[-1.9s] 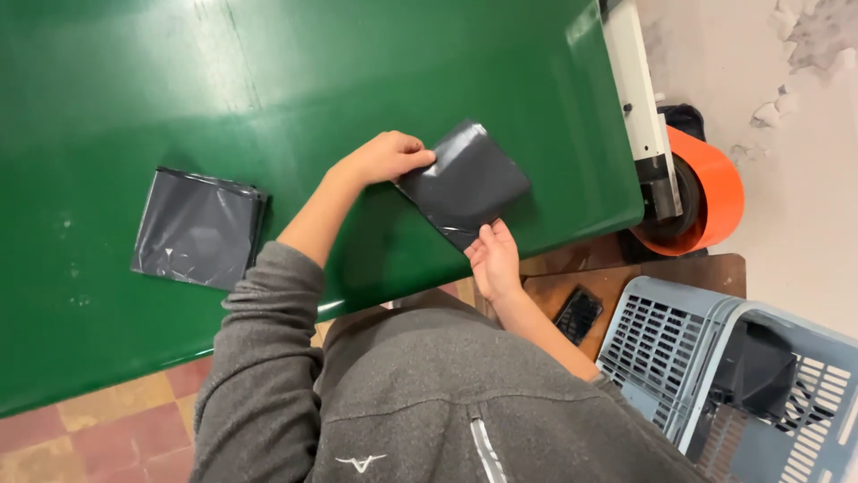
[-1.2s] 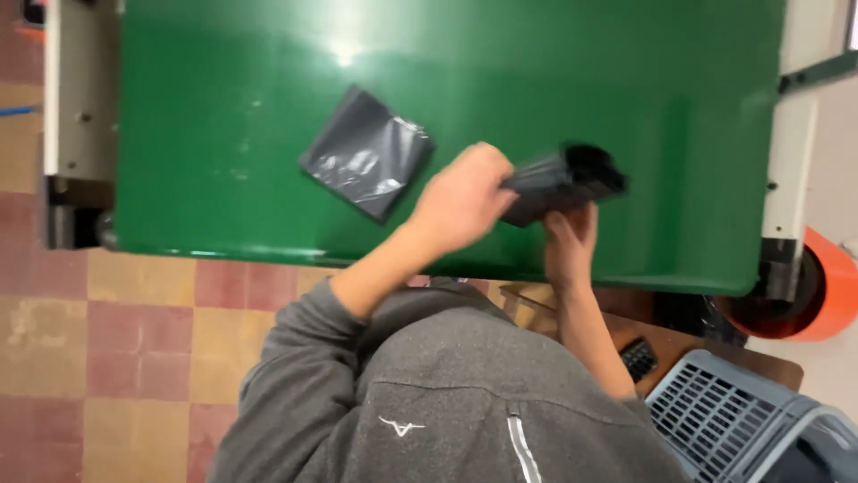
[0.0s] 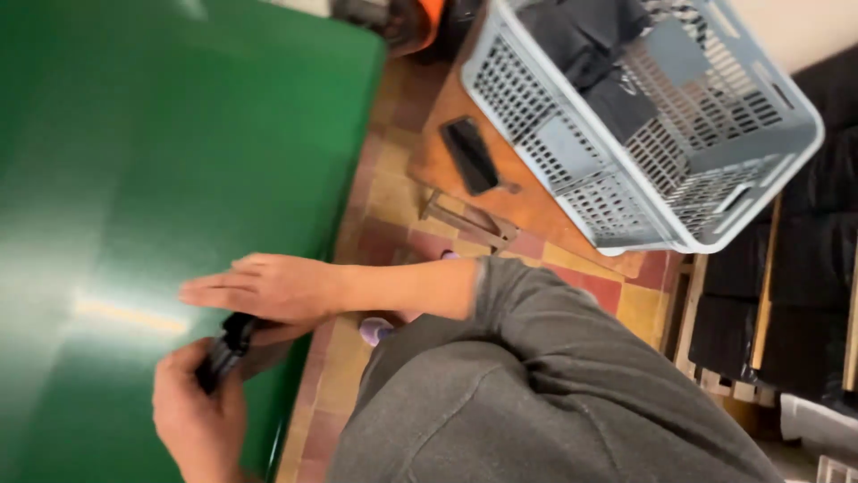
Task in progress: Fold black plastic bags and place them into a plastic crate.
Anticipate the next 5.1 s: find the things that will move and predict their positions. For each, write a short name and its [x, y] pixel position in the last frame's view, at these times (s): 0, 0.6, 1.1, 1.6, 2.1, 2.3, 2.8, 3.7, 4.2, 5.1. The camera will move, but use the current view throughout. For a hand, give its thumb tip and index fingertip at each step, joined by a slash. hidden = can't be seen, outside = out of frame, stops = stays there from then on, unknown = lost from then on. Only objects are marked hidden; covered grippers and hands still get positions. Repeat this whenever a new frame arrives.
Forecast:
black plastic bag: [235, 349] [675, 97] [619, 107] [614, 102] [660, 71] [660, 71] hidden hidden hidden hidden
black plastic bag: [235, 352] [651, 114] [606, 118] [604, 112] hidden hidden hidden hidden hidden hidden
black plastic bag: hidden hidden hidden hidden [223, 189] [223, 189] [292, 237] [293, 234] [297, 242] [319, 238]
left hand: [227, 358]/[201, 352] [436, 251]/[429, 224] [453, 259]/[444, 241] [456, 273]/[444, 258] [359, 279]/[326, 263] [348, 293]/[335, 276] [376, 353]/[363, 345] [164, 305]/[152, 311] [209, 317]/[228, 279] [331, 323]/[320, 322]
right hand: [248, 347]/[190, 292] [696, 105]/[699, 94] [639, 111]/[642, 110] [621, 126]/[630, 121] outside/[713, 1] [483, 159]/[469, 143] [454, 188]/[426, 188] [211, 176]/[175, 152] [227, 191]/[211, 186] [378, 219]/[363, 222]

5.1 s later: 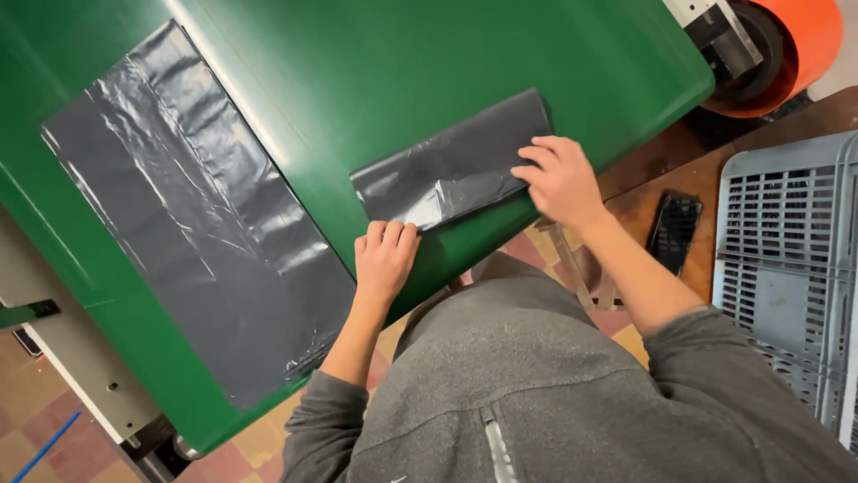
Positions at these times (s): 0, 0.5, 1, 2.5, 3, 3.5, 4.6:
black plastic bag: [452, 161] [467, 164] [479, 168] [443, 190] stops
black plastic bag: [194, 215] [194, 215] [194, 215] [216, 285] [248, 270] [277, 239] [243, 270]
left hand: [416, 235]/[410, 227] [471, 214]/[464, 212] [447, 154]/[422, 164] [334, 378]/[295, 360] [258, 374]/[257, 367] [179, 210]/[178, 210] [219, 328]/[160, 312]
right hand: [532, 185]/[520, 175] [469, 237]/[457, 229] [505, 199]/[494, 188] [366, 322]/[347, 321] [411, 247]/[413, 243] [261, 138]/[255, 121] [307, 270]/[294, 268]

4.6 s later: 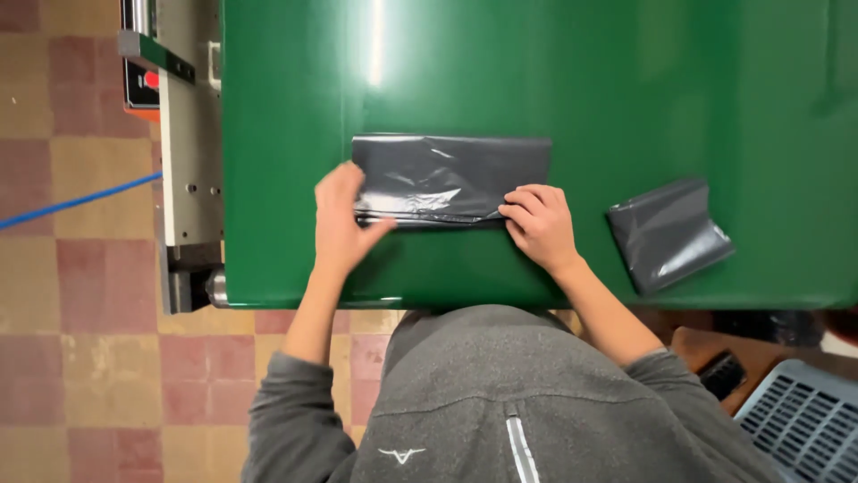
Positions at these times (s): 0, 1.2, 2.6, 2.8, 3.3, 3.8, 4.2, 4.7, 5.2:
black plastic bag: [669, 236] [669, 236] [798, 312] [819, 374] outside outside outside hidden hidden
black plastic bag: [450, 181] [487, 199] [759, 295] [805, 367] outside outside outside hidden hidden
black plastic bag: hidden hidden hidden hidden hidden [813, 195] [813, 195] [755, 217] [716, 196]
left hand: [391, 219]/[360, 171] [469, 173]/[453, 164] [783, 308]/[808, 298] outside [673, 367]/[669, 358] [657, 367]/[663, 352] [674, 349]/[693, 335] [673, 338]/[695, 324] [639, 190]/[631, 181]
right hand: [509, 218]/[504, 209] [505, 222]/[500, 217] [794, 328]/outside [831, 398]/outside outside outside [772, 329]/[770, 331] [810, 363]/[814, 320] [813, 219]/[826, 187]

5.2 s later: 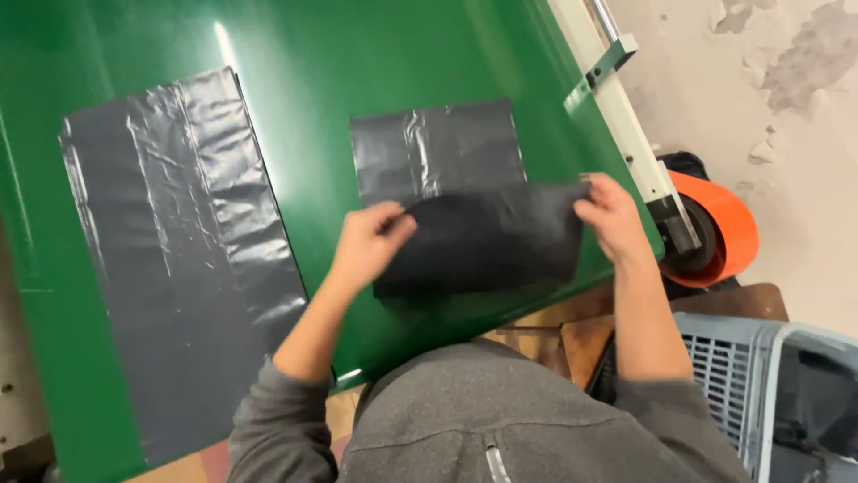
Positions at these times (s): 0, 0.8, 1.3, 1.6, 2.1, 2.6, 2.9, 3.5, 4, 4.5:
black plastic bag: [469, 215] [436, 150] [452, 175] [465, 206] [486, 218] [503, 229] [503, 229] [486, 261] stops
black plastic bag: [185, 262] [185, 262] [185, 262] [185, 262] [185, 262] [185, 262] [185, 262] [185, 262] [256, 271] [279, 270]
left hand: [412, 224]/[406, 218] [362, 117]/[343, 109] [362, 161]/[409, 160] [355, 193]/[393, 191] [426, 268]/[424, 264] [459, 190]/[462, 223] [473, 216]/[454, 220] [346, 406]/[297, 358] [265, 414]/[257, 398] [237, 447]/[235, 429]
right hand: [576, 210]/[576, 181] [477, 96]/[484, 61] [506, 136]/[506, 132] [532, 224]/[526, 218] [499, 259]/[493, 247] [519, 256]/[515, 252] [523, 246]/[513, 244] [370, 389]/[345, 356] [350, 370]/[330, 359] [374, 377]/[371, 369]

